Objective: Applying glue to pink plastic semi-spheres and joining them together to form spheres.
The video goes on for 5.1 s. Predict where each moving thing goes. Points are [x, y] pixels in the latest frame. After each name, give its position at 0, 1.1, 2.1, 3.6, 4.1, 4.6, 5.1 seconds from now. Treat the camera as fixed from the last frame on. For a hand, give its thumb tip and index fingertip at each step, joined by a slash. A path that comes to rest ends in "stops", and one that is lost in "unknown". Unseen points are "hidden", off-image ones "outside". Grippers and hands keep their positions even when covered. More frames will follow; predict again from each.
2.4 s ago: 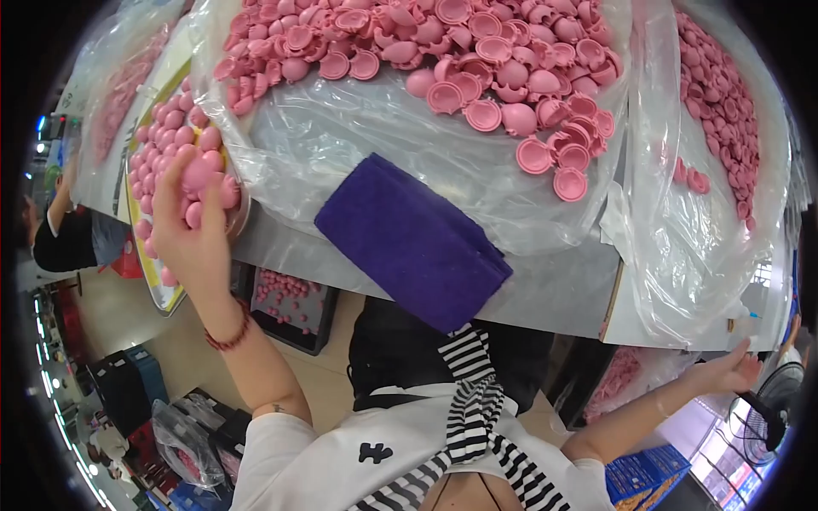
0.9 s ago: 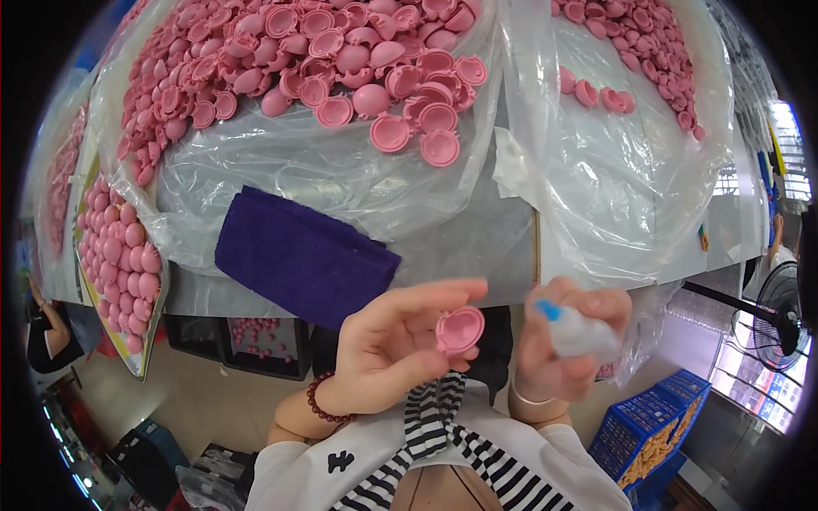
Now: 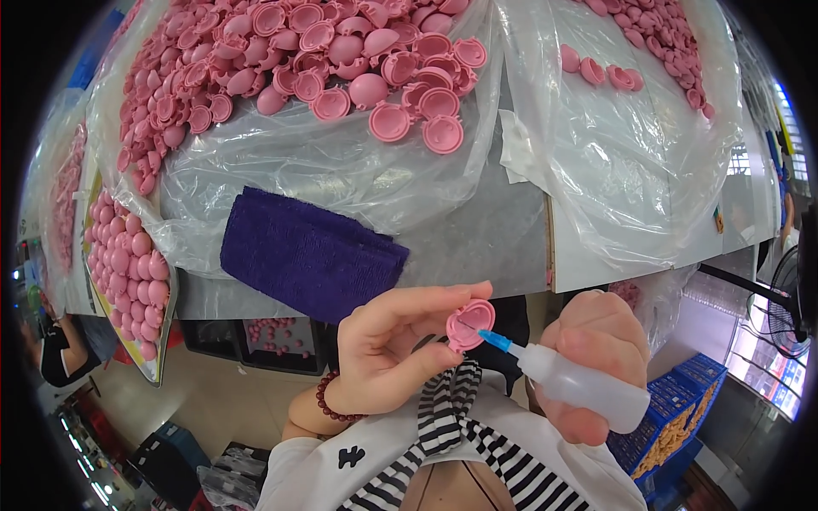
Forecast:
clear glue bottle with blue nozzle: [582, 387] [655, 350] [722, 209] stops
pink plastic half-shell: [470, 326] [467, 331] [484, 368] [476, 341] [505, 350] [494, 343] [416, 327]
pink plastic dome with nubs: [622, 78] [622, 78] [622, 78] [426, 354] [450, 358] [445, 352] [292, 358]
left hand: [453, 356]/[460, 293] [455, 350]/[465, 304] [471, 405]/[480, 347] [465, 369]/[465, 298] [491, 386]/[486, 287] [507, 394]/[501, 286] [386, 358]/[452, 298]
right hand: [558, 457]/[564, 331] [646, 415]/[675, 321] [629, 88]/[629, 61] [479, 337]/[481, 316] [481, 372]/[492, 323] [528, 377]/[497, 303] [752, 252]/[758, 255]

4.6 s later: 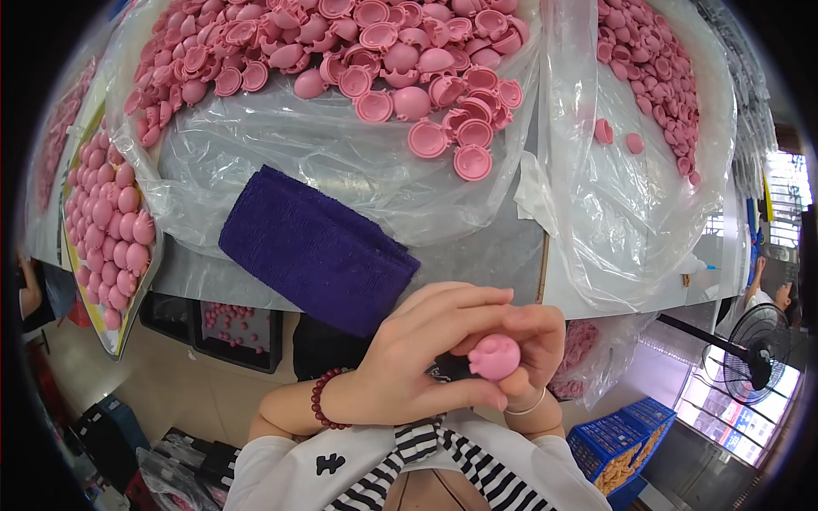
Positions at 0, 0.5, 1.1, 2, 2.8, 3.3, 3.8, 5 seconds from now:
clear glue bottle with blue nozzle: [693, 264] [693, 264] [703, 282] [677, 336] [586, 402] [590, 389] [589, 380] [692, 264]
pink plastic half-shell: [493, 358] [439, 334] [307, 361] hidden hidden hidden hidden hidden
pink plastic dome with nubs: [497, 354] [433, 341] [301, 368] hidden hidden hidden hidden hidden
pink plastic half-shell: [373, 106] [373, 106] [373, 106] [363, 96] [472, 337] [471, 340] [466, 342] [454, 367]
left hand: [499, 405]/[506, 307] [418, 361]/[466, 312] [333, 399]/[322, 346] [376, 117]/[392, 76] [461, 367]/[462, 304] [458, 370]/[465, 312] [458, 373]/[465, 315] [435, 413]/[452, 338]
right hand: [523, 389]/[498, 322] [715, 304]/[720, 307] [710, 282]/[703, 277] [661, 344]/[660, 305] [555, 472]/[555, 367] [569, 458]/[559, 354] [559, 448]/[553, 345] [713, 274]/[735, 290]

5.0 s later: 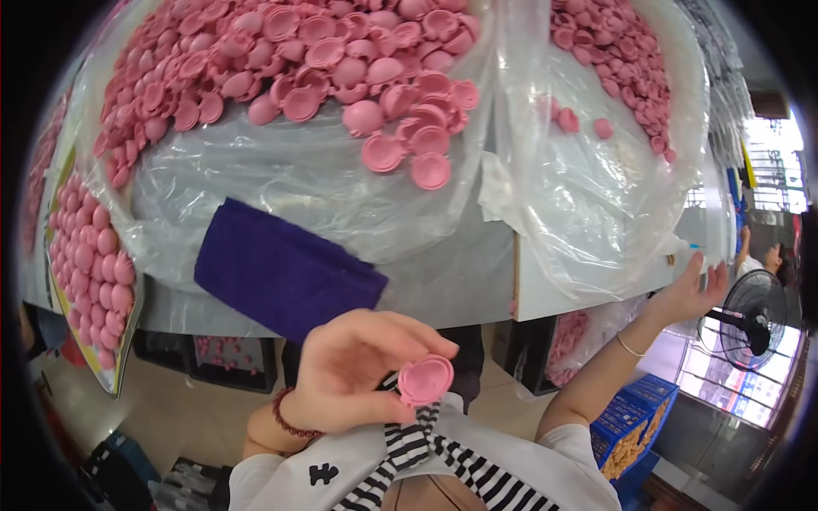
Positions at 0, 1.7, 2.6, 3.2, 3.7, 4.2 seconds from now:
pink plastic half-shell: [426, 379] [388, 368] [420, 358] [453, 358] [467, 373] [476, 385]
pink plastic dome with nubs: [602, 128] [572, 234] [432, 356] [452, 358] [463, 372] [470, 385]
left hand: [413, 424]/[417, 353] [387, 406]/[373, 345] [420, 393]/[423, 322] [458, 395]/[456, 313] [472, 403]/[477, 320] [475, 416]/[465, 338]
right hand: [698, 251]/[723, 264] [560, 243]/[574, 221] [458, 366]/[448, 342] [445, 367]/[457, 350] [473, 400]/[459, 353] [502, 385]/[468, 369]

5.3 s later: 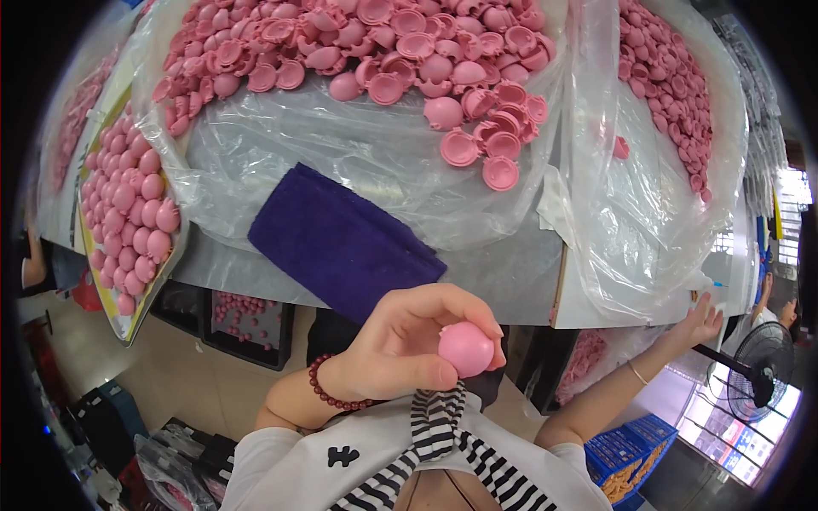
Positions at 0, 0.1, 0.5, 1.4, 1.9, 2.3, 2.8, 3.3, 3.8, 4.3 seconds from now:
clear glue bottle with blue nozzle: [700, 282] [700, 282] [704, 304] [682, 352] [575, 346] [647, 377] [598, 400] [609, 387] [623, 379] [622, 367]
pink plastic half-shell: [465, 349] [454, 354] [130, 206] hidden hidden hidden hidden hidden hidden hidden
pink plastic dome with nubs: [467, 351] [456, 357] [132, 208] hidden hidden hidden hidden hidden hidden hidden
pink plastic half-shell: hidden hidden hidden [274, 103] [486, 333] [493, 340] [488, 339] [488, 342] [484, 340] [477, 337]
left hand: [462, 387]/[486, 334] [447, 396]/[477, 343] [141, 199]/[133, 179] [259, 119]/[276, 95] [482, 376]/[500, 306] [467, 368]/[484, 306] [466, 366]/[483, 310] [468, 370]/[480, 311] [468, 366]/[482, 312] [464, 360]/[479, 312]
right hand: [706, 297]/[716, 307] [701, 288]/[711, 294] [710, 298]/[708, 286] [664, 361]/[657, 308] [557, 382]/[543, 312] [593, 443]/[618, 348] [559, 464]/[562, 363] [561, 458]/[568, 357] [575, 456]/[573, 354] [574, 457]/[574, 358]

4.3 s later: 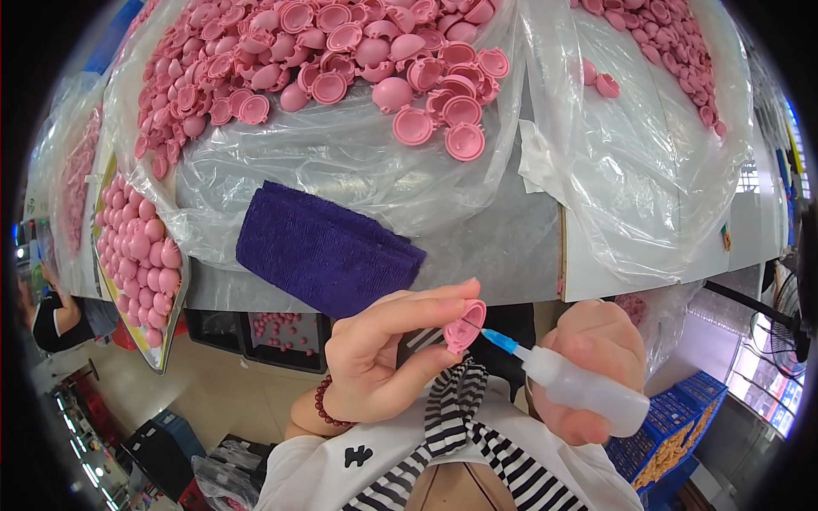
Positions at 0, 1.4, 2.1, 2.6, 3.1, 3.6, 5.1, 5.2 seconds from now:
clear glue bottle with blue nozzle: [587, 390] [716, 242] stops
pink plastic half-shell: [464, 327] [473, 341] [466, 340] [486, 345] [504, 352] [509, 370] [417, 317] [207, 243]
pink plastic dome with nubs: [607, 86] [613, 94] [502, 280] [518, 361] [502, 353] [498, 367] [394, 324] [214, 242]
left hand: [457, 353]/[459, 301] [437, 362]/[476, 287] [433, 345]/[475, 297] [469, 378]/[472, 309] [489, 384]/[498, 314] [508, 391]/[523, 313] [410, 303]/[394, 271] [235, 239]/[207, 219]
right hand: [574, 465]/[572, 347] [630, 113]/[629, 97] [525, 294]/[515, 265] [512, 366]/[526, 329] [490, 352]/[511, 340] [486, 385]/[501, 354] [671, 363]/[662, 279] [732, 319]/[740, 283]

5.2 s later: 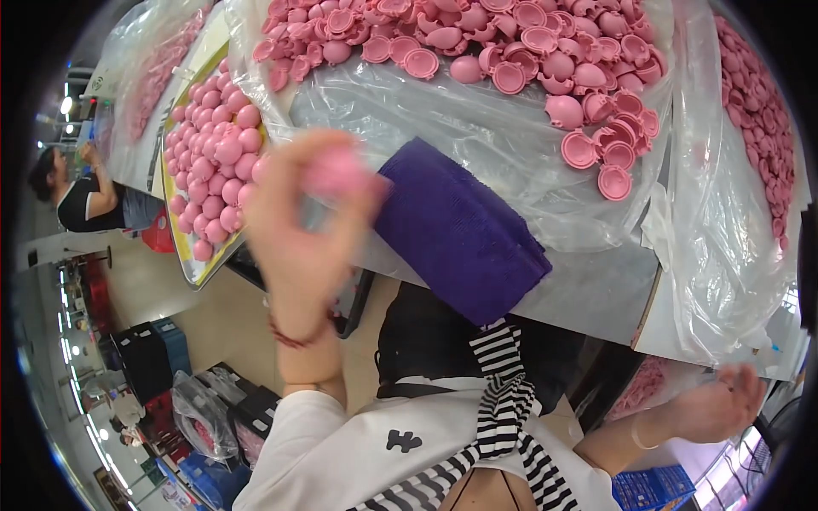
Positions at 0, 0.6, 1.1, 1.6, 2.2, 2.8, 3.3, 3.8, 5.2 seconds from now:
clear glue bottle with blue nozzle: [758, 340] [764, 338] [730, 390] [704, 423] [680, 411] [686, 408] [688, 408] [683, 407] [769, 342]
pink plastic half-shell: hidden [305, 60] [559, 275] [584, 355] [585, 352] [582, 356] [576, 356] [573, 349] [550, 342]
left hand: [367, 180]/[347, 147] [309, 70]/[302, 47] [529, 304]/[548, 280] [560, 384]/[587, 323] [563, 385]/[578, 320] [561, 390]/[579, 324] [555, 395]/[578, 326] [554, 376]/[583, 327] [530, 382]/[553, 309]
right hand: [744, 409]/[759, 381] [757, 332]/[761, 329] [703, 404]/[728, 359] [648, 490]/[667, 395] [620, 486]/[646, 386] [620, 484]/[656, 378] [627, 485]/[661, 379] [632, 485]/[672, 386] [714, 173]/[716, 159]

